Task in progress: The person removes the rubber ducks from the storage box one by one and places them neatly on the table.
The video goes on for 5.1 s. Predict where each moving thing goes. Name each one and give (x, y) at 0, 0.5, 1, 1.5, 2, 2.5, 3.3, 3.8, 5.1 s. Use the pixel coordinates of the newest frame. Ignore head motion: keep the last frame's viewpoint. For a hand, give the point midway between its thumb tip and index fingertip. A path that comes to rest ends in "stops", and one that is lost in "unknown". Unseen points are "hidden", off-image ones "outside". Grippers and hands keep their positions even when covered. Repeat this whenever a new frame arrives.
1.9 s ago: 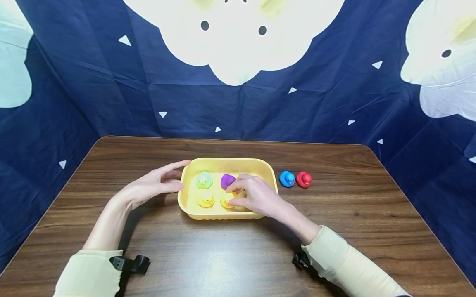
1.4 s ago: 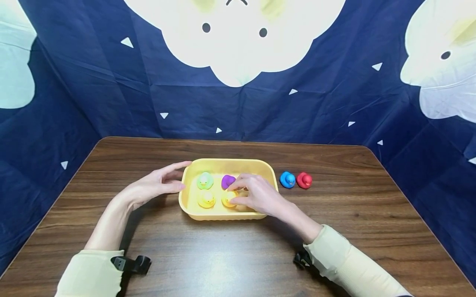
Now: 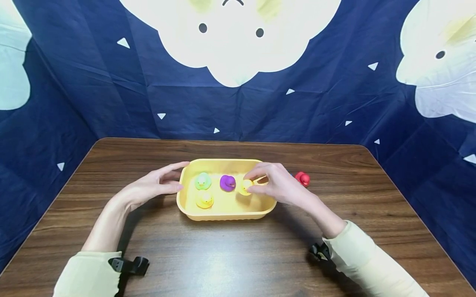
yellow rubber duck: (246, 187) (259, 180) (272, 177) (291, 171) (305, 172) (315, 172) (322, 174) (321, 178) (319, 181)
right hand: (239, 187) (252, 181) (267, 178) (287, 172) (301, 172) (313, 172) (319, 174) (318, 178) (317, 182)

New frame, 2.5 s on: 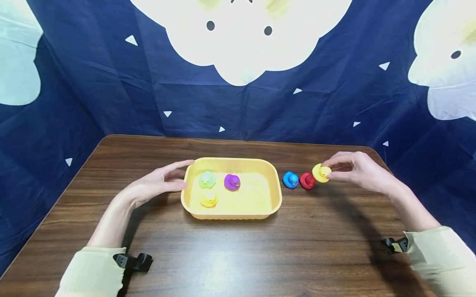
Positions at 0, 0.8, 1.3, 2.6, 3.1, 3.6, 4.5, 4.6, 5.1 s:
yellow rubber duck: (322, 173) (328, 175) (327, 180) stops
right hand: (319, 173) (325, 175) (324, 180) (322, 184) (322, 182) (326, 162) (310, 154) (307, 154) (293, 152)

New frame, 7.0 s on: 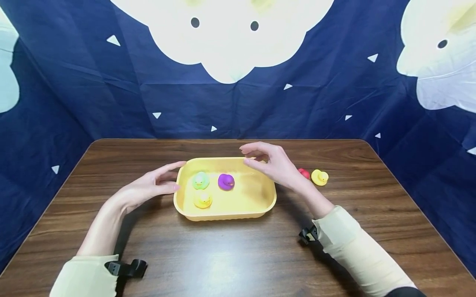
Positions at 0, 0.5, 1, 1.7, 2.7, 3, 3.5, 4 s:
right hand: (236, 156) (227, 161) (220, 167) (218, 174) (218, 179) (219, 181) stops

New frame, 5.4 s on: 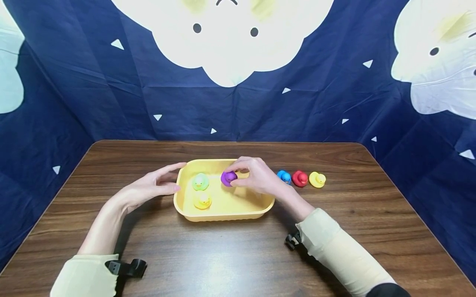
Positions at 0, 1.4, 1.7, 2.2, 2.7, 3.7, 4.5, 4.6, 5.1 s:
purple rubber duck: (229, 178) (259, 168) (265, 167) (275, 169) (284, 172) (288, 188) (286, 194) stops
right hand: (220, 179) (253, 168) (259, 168) (269, 169) (279, 173) (282, 188) (281, 195) stops

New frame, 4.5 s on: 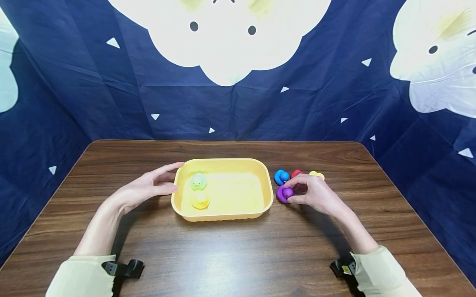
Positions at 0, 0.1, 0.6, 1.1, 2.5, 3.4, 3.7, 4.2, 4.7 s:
right hand: (279, 195) (279, 195) (279, 197) (280, 197) (272, 167) (255, 163) (249, 163) (237, 166) (224, 169)

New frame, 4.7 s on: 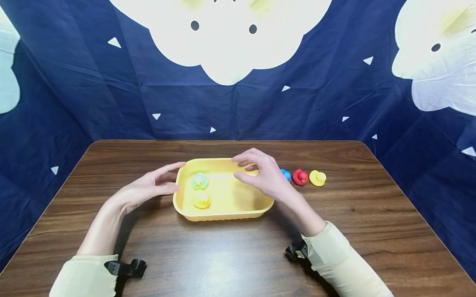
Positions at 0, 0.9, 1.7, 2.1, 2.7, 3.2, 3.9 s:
right hand: (226, 169) (203, 178) (193, 191) (192, 195) stops

